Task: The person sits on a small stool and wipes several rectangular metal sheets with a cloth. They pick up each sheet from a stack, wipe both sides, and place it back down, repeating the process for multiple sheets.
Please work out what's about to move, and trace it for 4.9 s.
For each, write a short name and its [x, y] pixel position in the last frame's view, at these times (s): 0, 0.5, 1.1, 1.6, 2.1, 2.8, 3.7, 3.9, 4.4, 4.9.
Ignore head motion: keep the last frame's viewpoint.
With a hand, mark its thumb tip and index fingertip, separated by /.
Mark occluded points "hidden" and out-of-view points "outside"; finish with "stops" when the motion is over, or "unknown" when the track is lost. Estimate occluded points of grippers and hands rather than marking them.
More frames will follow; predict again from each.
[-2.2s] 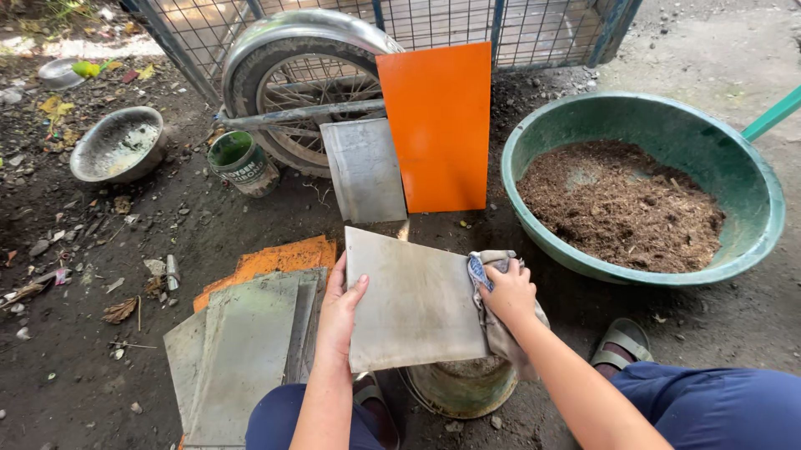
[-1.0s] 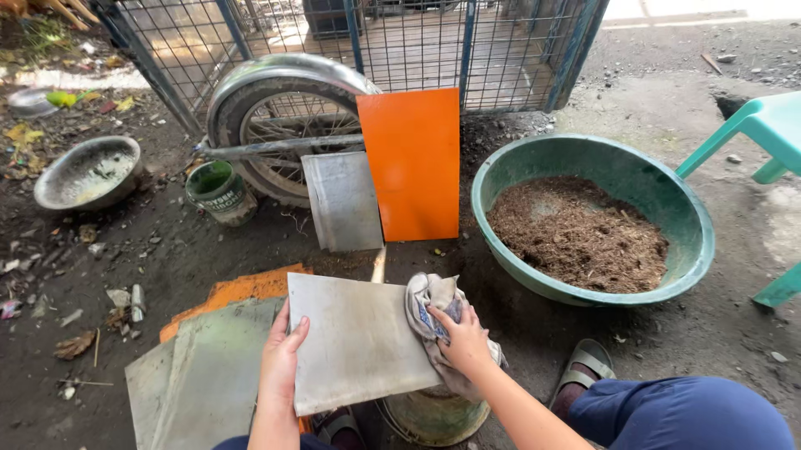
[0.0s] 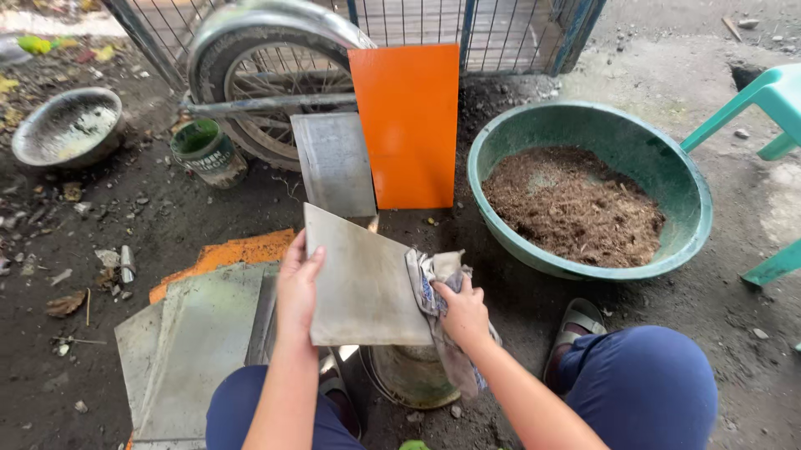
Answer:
gray and blue patterned cloth: [447, 306] [409, 196] [488, 228] [515, 283] [482, 275] [528, 184] [541, 170] [517, 214] [594, 145] [474, 221]
rectangular gray metal sheet: [365, 285] [426, 295] [423, 289] [412, 294] [399, 296] [412, 247] [448, 264] [444, 260] [419, 240] [415, 266]
left hand: [325, 248]/[316, 226] [408, 212]/[401, 191] [396, 278]/[402, 235] [368, 251]/[365, 245] [344, 262]/[342, 257] [304, 295]/[308, 294] [419, 253]/[414, 245] [394, 262]/[389, 257] [359, 243]/[375, 212] [439, 214]/[426, 209]
right hand: [443, 313]/[432, 284] [426, 224]/[422, 189] [497, 243]/[488, 211] [495, 286]/[487, 254] [471, 281]/[468, 259] [538, 210]/[532, 177] [491, 224]/[480, 199] [531, 193]/[524, 166] [618, 133]/[629, 107] [473, 208]/[470, 183]

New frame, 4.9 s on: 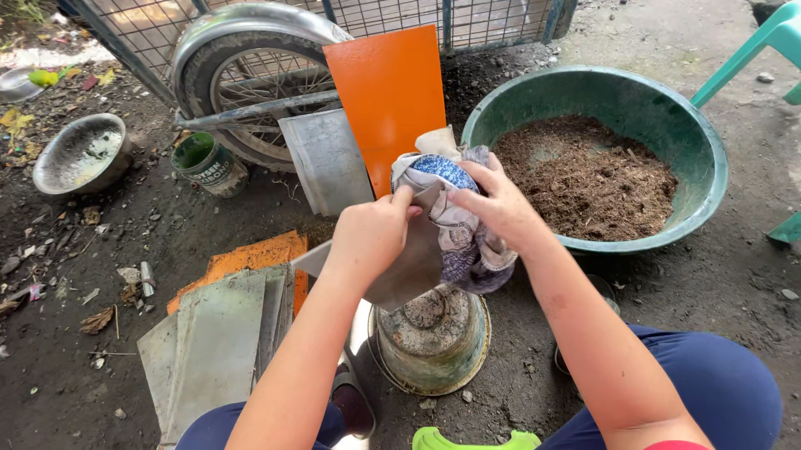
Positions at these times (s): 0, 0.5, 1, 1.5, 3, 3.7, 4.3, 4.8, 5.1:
gray and blue patterned cloth: [457, 212] [478, 257] [465, 217] [511, 262] [380, 317] [500, 245] [445, 302] stops
rectangular gray metal sheet: [398, 265] [416, 262] [420, 271] [376, 258] [444, 313] [355, 221] [325, 173] [333, 176] [328, 164]
left hand: [417, 210]/[404, 206] [436, 217]/[419, 217] [440, 230]/[425, 224] [327, 228]/[312, 213] [347, 322]/[356, 332] [280, 218]/[266, 228] [310, 156]/[309, 153] [321, 158]/[325, 132] [282, 183]/[291, 158]
right hand: [452, 199]/[451, 173] [463, 249]/[465, 223] [473, 235]/[475, 211] [556, 243]/[533, 232] [383, 352]/[367, 316] [501, 269]/[504, 223] [424, 341]/[415, 317] unknown

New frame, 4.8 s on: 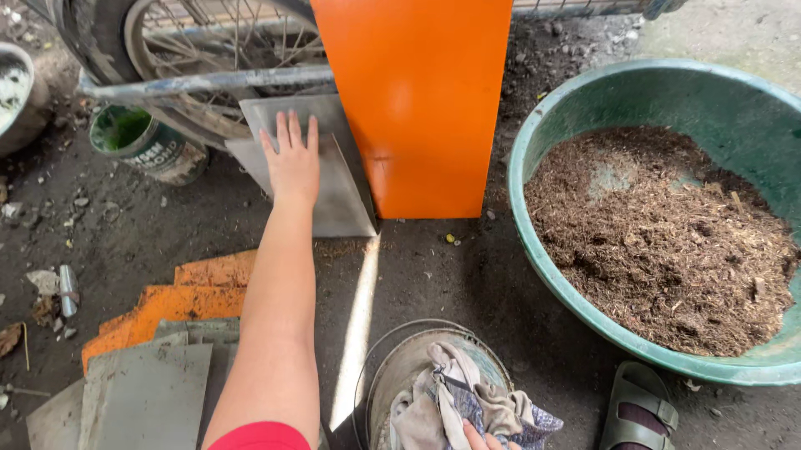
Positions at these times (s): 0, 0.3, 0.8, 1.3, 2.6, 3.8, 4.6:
gray and blue patterned cloth: [465, 401] [466, 403] [471, 386] [468, 381] [492, 350] [570, 446] [591, 369]
rectangular gray metal sheet: [153, 400] [153, 400] [153, 400] [153, 400] [146, 358] outside outside
left hand: [304, 158]/[312, 121] [243, 201]/[258, 163] outside outside outside outside outside

